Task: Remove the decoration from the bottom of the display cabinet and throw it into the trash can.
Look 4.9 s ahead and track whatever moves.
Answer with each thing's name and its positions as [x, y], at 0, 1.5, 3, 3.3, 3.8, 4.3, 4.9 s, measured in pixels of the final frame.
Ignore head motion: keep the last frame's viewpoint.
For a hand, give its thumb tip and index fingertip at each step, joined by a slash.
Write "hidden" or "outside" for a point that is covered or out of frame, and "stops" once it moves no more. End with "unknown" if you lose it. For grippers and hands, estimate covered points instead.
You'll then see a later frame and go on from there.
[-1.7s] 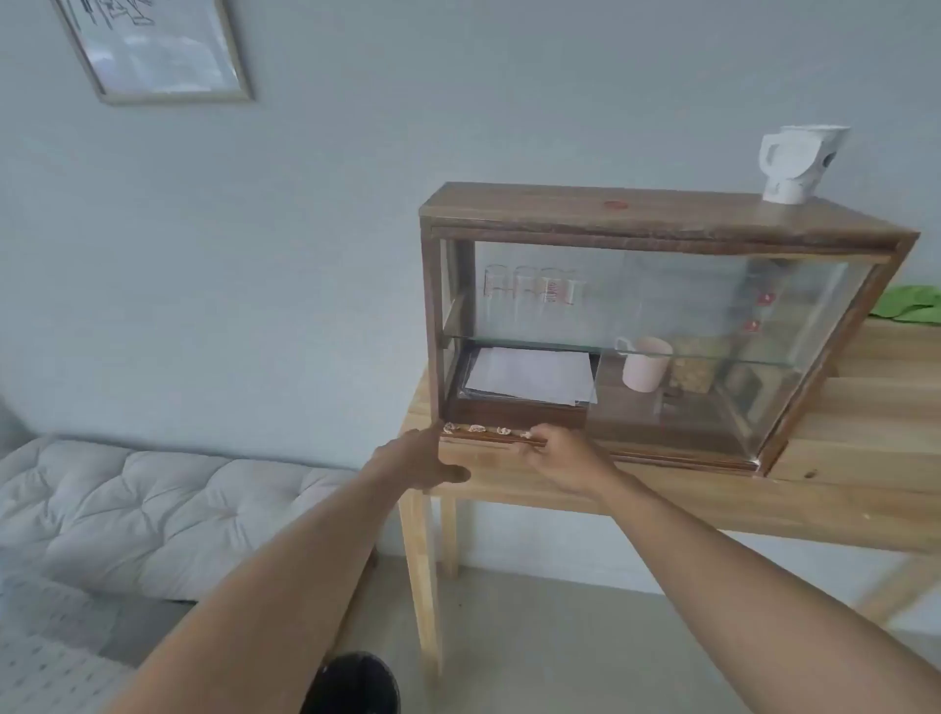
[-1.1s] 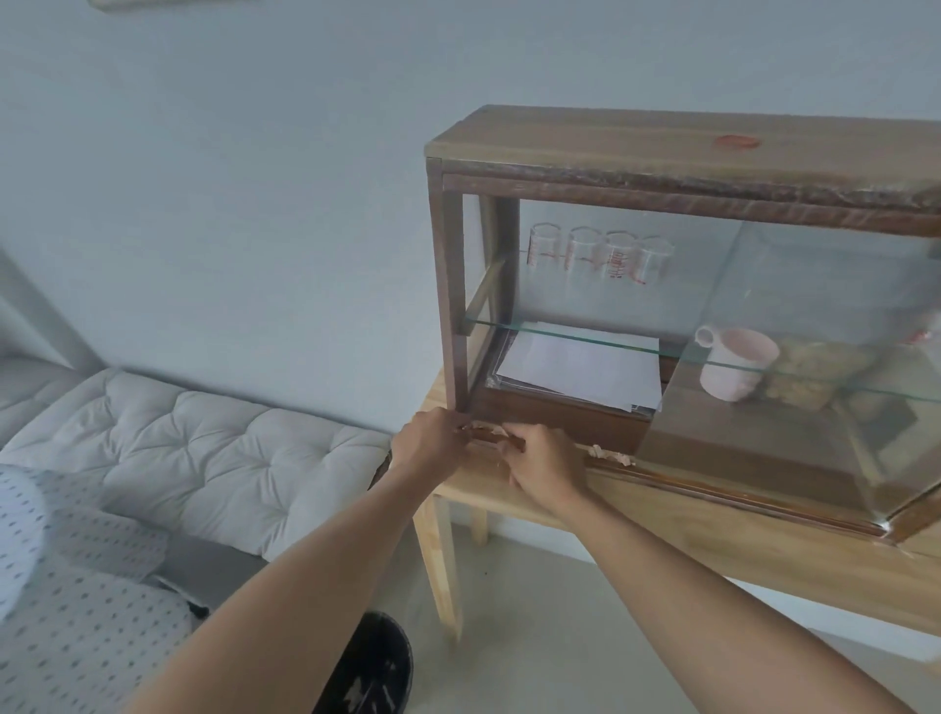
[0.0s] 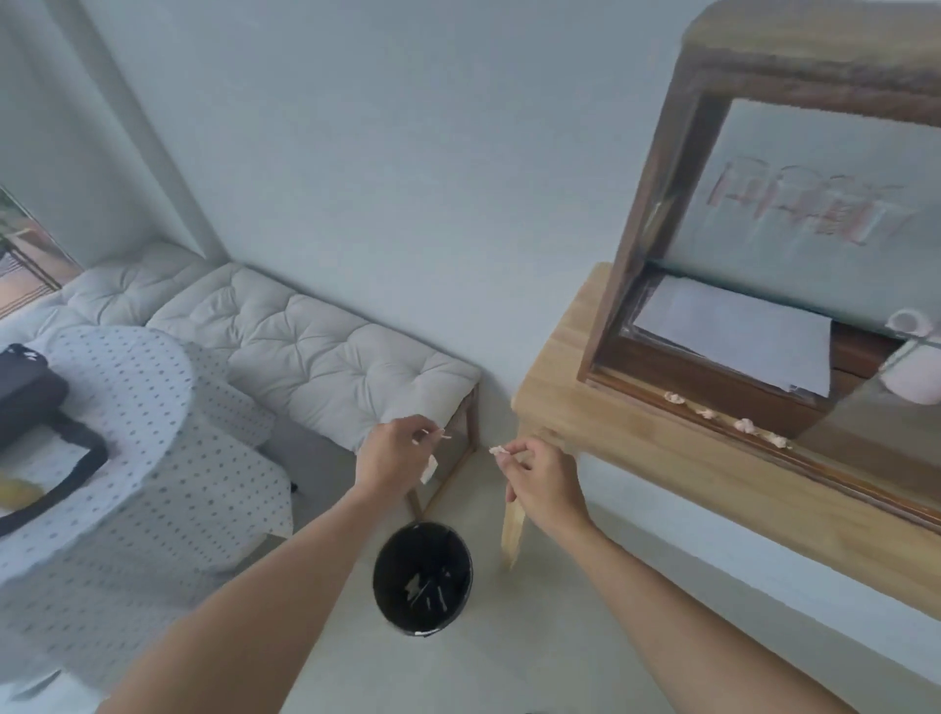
small pale shell-like decoration: [673, 397] [673, 397] [654, 390] [555, 397] [395, 476] [376, 542] hidden
small pale shell-like decoration: [706, 414] [706, 414] [715, 415] [618, 420] [455, 482] [407, 555] hidden
left hand: [438, 431]/[440, 433] [480, 381]/[473, 352] [649, 389]/[643, 391] [552, 394]/[546, 398] [391, 476]/[392, 479] [362, 498]/[363, 483] [469, 394]/[466, 373]
right hand: [498, 450]/[502, 463] [532, 399]/[537, 388] [704, 421]/[704, 426] [611, 420]/[616, 432] [456, 481]/[459, 489] [426, 505]/[435, 492] [534, 404]/[541, 392]

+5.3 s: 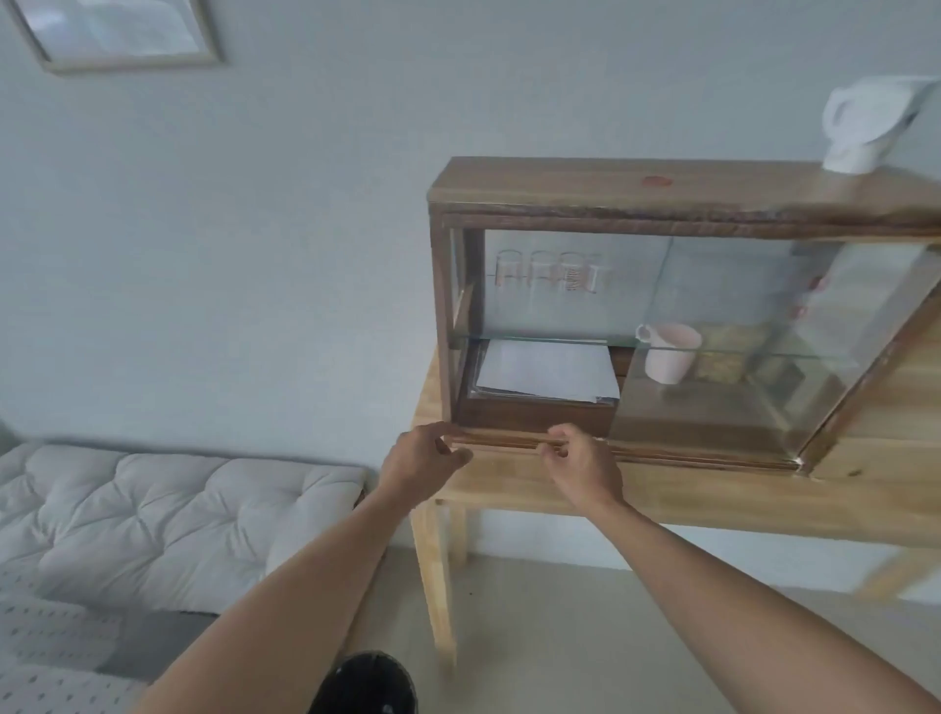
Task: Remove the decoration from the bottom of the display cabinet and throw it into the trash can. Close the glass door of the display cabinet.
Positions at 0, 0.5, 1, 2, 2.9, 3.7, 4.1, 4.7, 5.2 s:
small pale shell-like decoration: [576, 439] [575, 439] [572, 440] [355, 505] [307, 663] hidden hidden hidden hidden
small pale shell-like decoration: [595, 442] [594, 441] [595, 441] [422, 491] [346, 640] [345, 700] hidden hidden hidden
left hand: [470, 447]/[461, 430] [576, 440]/[576, 424] [573, 438]/[574, 436] [353, 507]/[351, 507] [300, 663]/[302, 663] outside/[306, 709] [293, 671]/[276, 654] [280, 505]/[259, 471] [440, 435]/[406, 376]
right hand: [540, 444]/[545, 432] [597, 446]/[597, 429] [606, 447]/[603, 446] [422, 492]/[425, 494] [346, 635]/[354, 639] [358, 691]/[361, 675] [352, 627]/[360, 605] [371, 477]/[381, 455] [577, 422]/[589, 403]

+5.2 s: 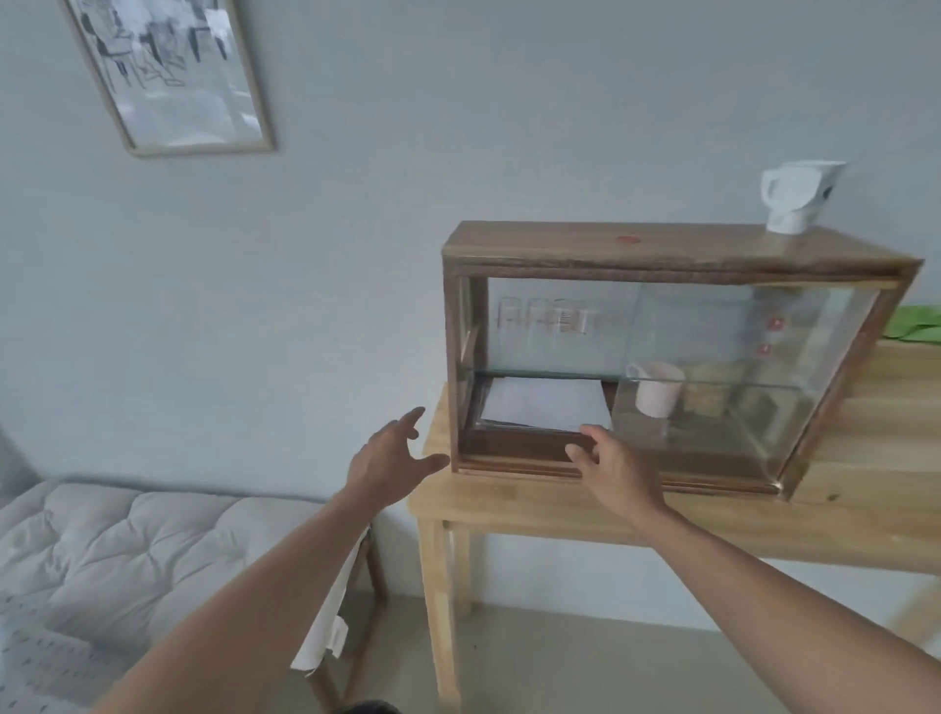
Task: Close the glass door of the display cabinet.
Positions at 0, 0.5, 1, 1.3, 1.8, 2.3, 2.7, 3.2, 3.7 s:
sliding glass cabinet door: [720, 386] [719, 386] [719, 385] [708, 383] [641, 381] [604, 380] [573, 379] [559, 378] [551, 379]
left hand: [449, 454]/[420, 403] [501, 442]/[446, 375] [504, 447]/[448, 376] [507, 449]/[450, 376] [506, 451]/[449, 377] [506, 453]/[450, 377] [505, 451]/[450, 378] [500, 452]/[447, 375] [493, 452]/[446, 375]
right hand: [570, 442]/[581, 427] [680, 424]/[671, 380] [680, 417]/[694, 337] [670, 415]/[682, 337] [604, 413]/[609, 333] [571, 409]/[573, 329] [537, 404]/[538, 326] [518, 404]/[519, 325] [505, 402]/[508, 324]

